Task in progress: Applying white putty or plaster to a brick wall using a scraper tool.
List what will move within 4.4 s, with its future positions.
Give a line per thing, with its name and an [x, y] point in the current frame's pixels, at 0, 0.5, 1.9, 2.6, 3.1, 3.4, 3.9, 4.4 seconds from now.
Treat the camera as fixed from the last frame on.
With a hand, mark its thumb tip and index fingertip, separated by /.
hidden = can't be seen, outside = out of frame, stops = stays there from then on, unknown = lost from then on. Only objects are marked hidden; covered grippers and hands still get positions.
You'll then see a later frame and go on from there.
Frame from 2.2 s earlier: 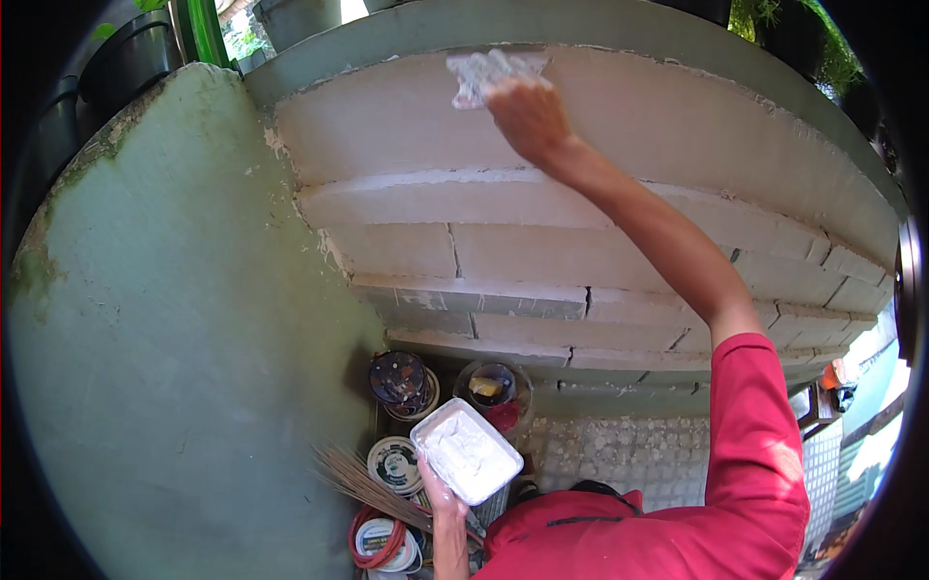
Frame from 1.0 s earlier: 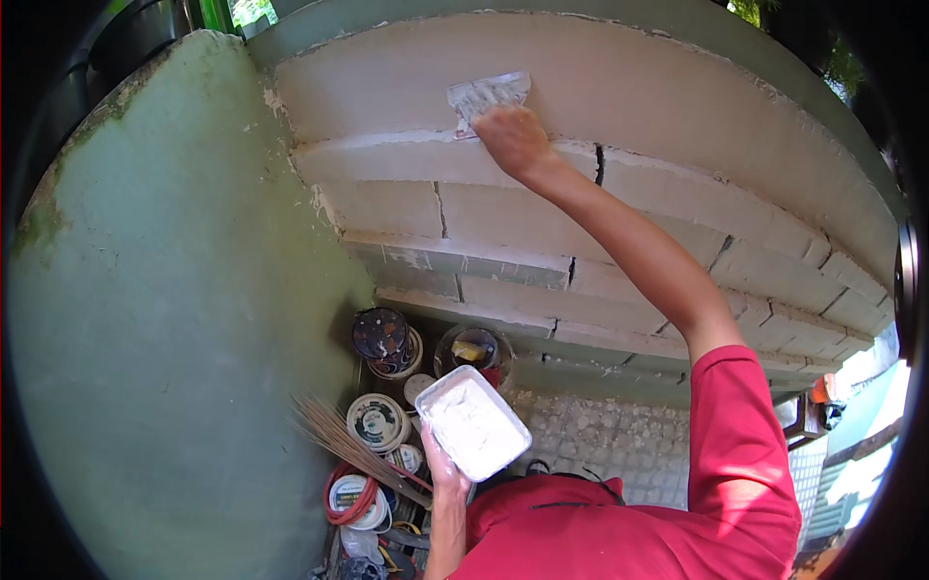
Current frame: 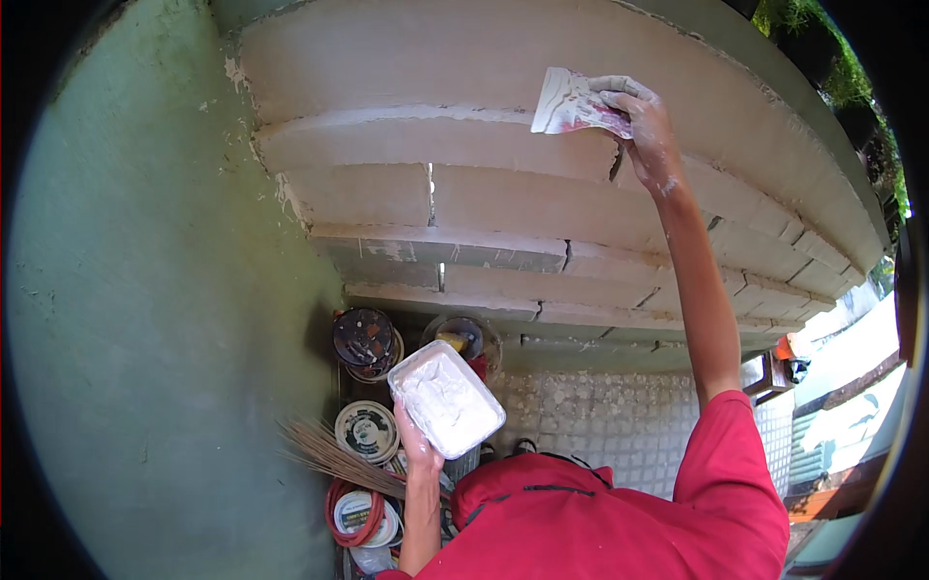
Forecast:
putty-covered red scraper: [576, 106] [545, 98] [502, 56] [503, 80] [521, 48] [535, 22] [504, 30] [537, 9]
rectangular plastic tub of white putty: [446, 399] [436, 395] [434, 396] [435, 400] [424, 406] [428, 399] stops
left hand: [396, 394]/[423, 372] [385, 392]/[410, 371] [386, 391]/[413, 372] [386, 394]/[412, 374] [373, 402]/[399, 379] [377, 394]/[404, 372] [381, 396]/[408, 374] [375, 391]/[403, 370]
right hand: [613, 94]/[602, 80] [584, 90]/[566, 85] [528, 48]/[512, 36] [533, 81]/[519, 68] [545, 49]/[532, 34] [551, 36]/[545, 20] [529, 44]/[520, 33] [566, 25]/outside

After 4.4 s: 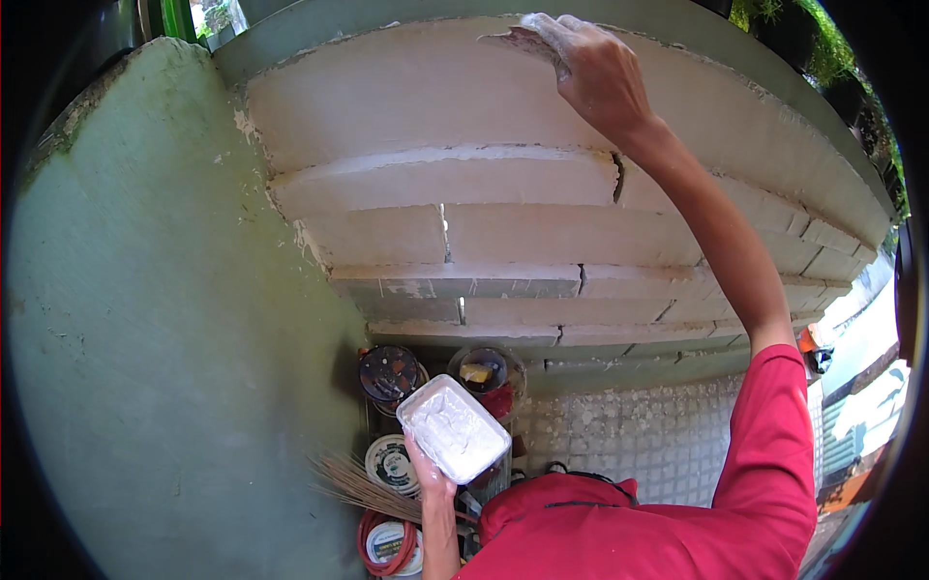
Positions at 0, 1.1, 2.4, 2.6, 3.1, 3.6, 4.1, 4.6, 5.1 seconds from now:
putty-covered red scraper: [525, 42] [498, 150] [423, 118] [556, 77] [410, 80] [393, 105] [460, 105] [489, 276] [537, 397]
rectangular plastic tub of white putty: [453, 428] [460, 431] [444, 433] [445, 443] [442, 443] [441, 438] [442, 438] [453, 423] [513, 411]
left hand: [403, 424]/[430, 403] [410, 431]/[435, 410] [393, 433]/[418, 410] [395, 443]/[418, 420] [391, 444]/[414, 420] [392, 440]/[416, 417] [391, 440]/[415, 416] [400, 429]/[425, 404] [464, 407]/[493, 387]
right hand: [555, 54]/[529, 25] [523, 169]/[503, 152] [450, 148]/[441, 105] [529, 119]/[524, 103] [420, 114]/[414, 75] [421, 128]/[401, 85] [454, 136]/[458, 87] [501, 286]/[496, 276] [551, 393]/[544, 376]

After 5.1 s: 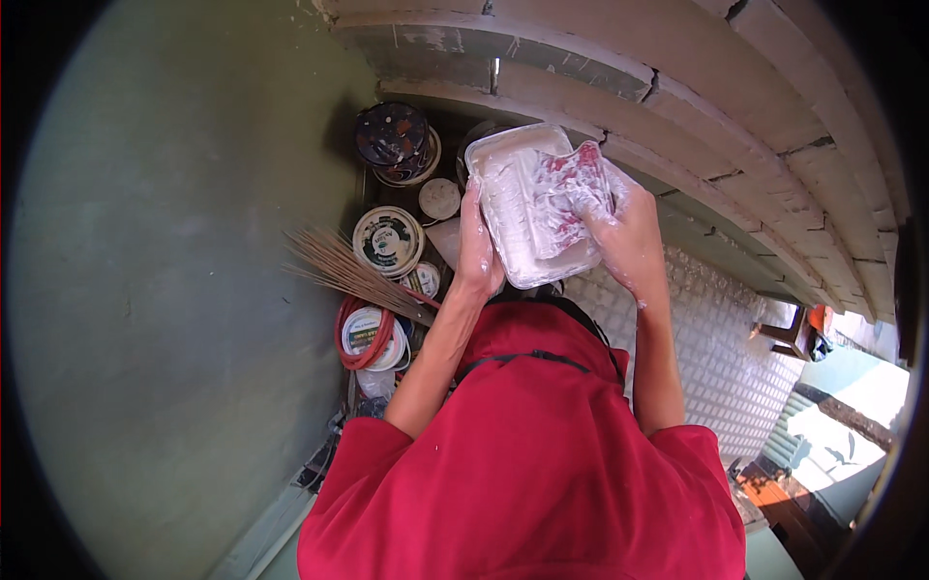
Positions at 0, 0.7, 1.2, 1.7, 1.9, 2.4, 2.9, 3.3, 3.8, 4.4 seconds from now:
putty-covered red scraper: [568, 196] [554, 198] [560, 205] [592, 201] [587, 201] [577, 202] [562, 205] [566, 196] [550, 118] outside
rectangular plastic tub of white putty: [531, 204] [551, 201] [556, 206] [560, 205] [561, 208] [560, 213] [560, 214] [543, 205] [502, 137] [473, 36]
left hand: [470, 182]/[514, 167] [503, 174]/[527, 172] [510, 174]/[532, 178] [513, 176]/[535, 174] [515, 179]/[535, 177] [513, 184]/[532, 182] [517, 185]/[534, 183] [496, 176]/[521, 176] [437, 108]/[486, 95] [388, 11]/outside
right hand: [588, 196]/[583, 172] [570, 206]/[566, 189] [583, 208]/[572, 189] [608, 209]/[604, 189] [603, 212]/[600, 193] [597, 213]/[591, 195] [577, 212]/[570, 198] [590, 202]/[581, 179] [575, 139]/[563, 110] outside

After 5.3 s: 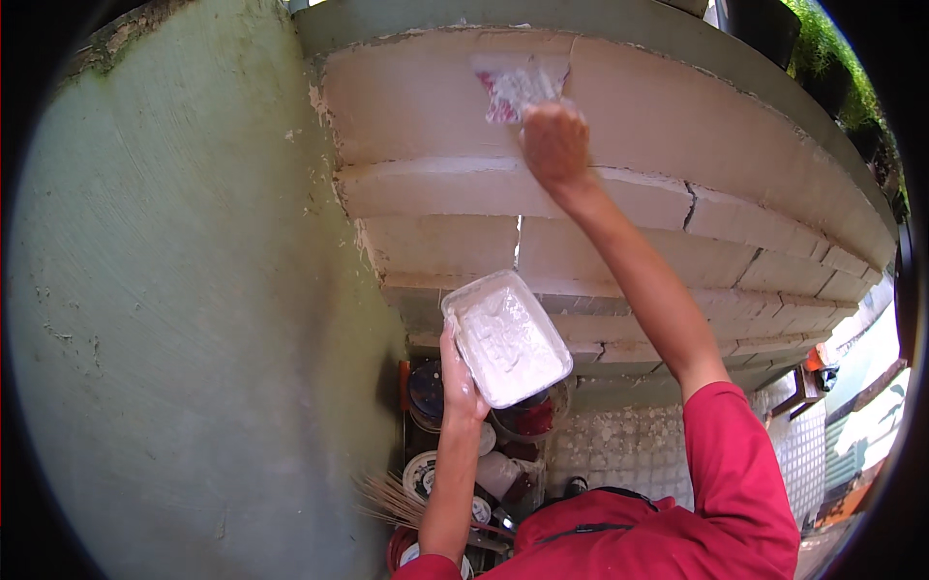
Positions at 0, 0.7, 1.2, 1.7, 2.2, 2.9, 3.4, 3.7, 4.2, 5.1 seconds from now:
putty-covered red scraper: [523, 90] [525, 142] [526, 148] [520, 155] [534, 114] [549, 152] [495, 111] [495, 122] [498, 105] [502, 89]
rectangular plastic tub of white putty: [507, 338] [515, 393] [510, 406] [510, 408] [510, 408] [508, 406] [512, 412] [497, 414] [509, 409] [505, 412]
left hand: [446, 324]/[481, 304] [460, 377]/[495, 360] [461, 388]/[495, 371] [462, 390]/[493, 376] [463, 392]/[493, 378] [461, 391]/[489, 377] [465, 397]/[495, 382] [449, 402]/[477, 385] [460, 396]/[488, 379] [456, 399]/[485, 384]
right hand: [534, 119]/[532, 123] [539, 171]/[536, 171] [538, 171]/[532, 168] [537, 182]/[537, 179] [555, 109]/[554, 88] [581, 157]/[559, 137] [527, 108]/[526, 105] [531, 103]/[529, 103] [523, 98]/[528, 97] [538, 95]/[540, 89]

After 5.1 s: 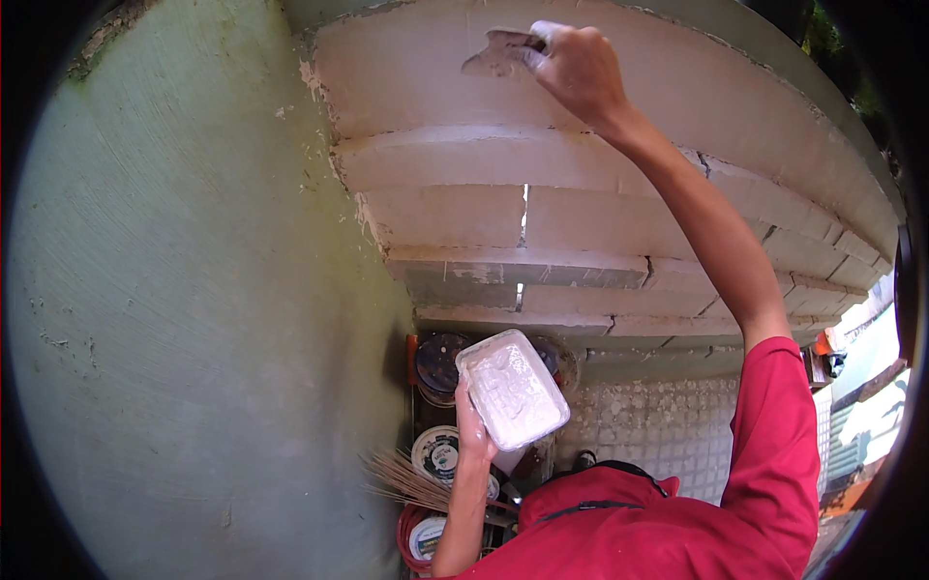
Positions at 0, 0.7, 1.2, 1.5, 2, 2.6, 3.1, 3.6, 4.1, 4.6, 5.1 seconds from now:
putty-covered red scraper: [502, 54] [519, 78] [456, 77] [432, 98] [473, 154] [525, 334] [527, 334] [530, 348] [543, 344] [511, 147] [461, 41]
rectangular plastic tub of white putty: [512, 389] [517, 388] [518, 385] [507, 389] [503, 376] [524, 360] [524, 354] [524, 351] [509, 345] [497, 301] [487, 320]
left hand: [462, 376]/[492, 359] [466, 376]/[494, 358] [467, 375]/[496, 356] [455, 381]/[484, 361] [448, 370]/[480, 347] [469, 373]/[483, 346] [501, 376]/[499, 364] [511, 374]/[499, 368] [489, 372]/[484, 359] [460, 326]/[460, 310] [450, 342]/[454, 328]
right hand: [540, 59]/[543, 53] [536, 60]/[548, 56] [485, 65]/[487, 62] [457, 71]/[458, 65] [494, 145]/[502, 139] [558, 328]/[563, 320] [563, 336]/[566, 333] [551, 346]/[550, 329] [569, 366]/[563, 345] [545, 158]/[546, 146] [488, 37]/[495, 35]

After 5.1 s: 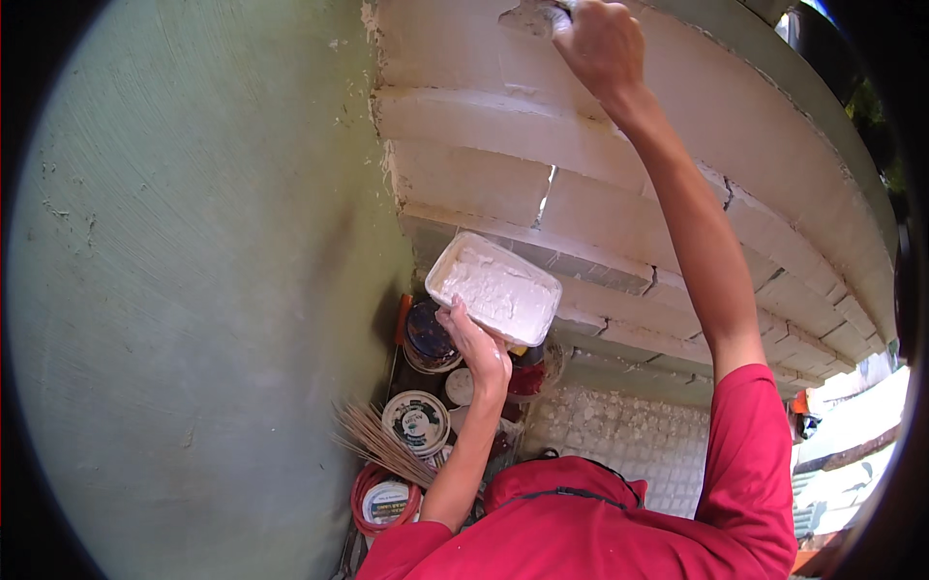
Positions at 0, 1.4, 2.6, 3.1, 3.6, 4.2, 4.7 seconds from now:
putty-covered red scraper: [531, 17] [500, 32] outside [555, 12] [544, 11] [546, 67] [588, 74]
rectangular plastic tub of white putty: [493, 289] hidden [473, 324] [465, 327] [457, 330] [460, 334] [443, 347]
right hand: [558, 20]/[564, 21] [541, 18]/[546, 13] outside [565, 48]/[571, 53] [567, 42]/[567, 44] [562, 87]/[556, 83] [573, 102]/[586, 68]

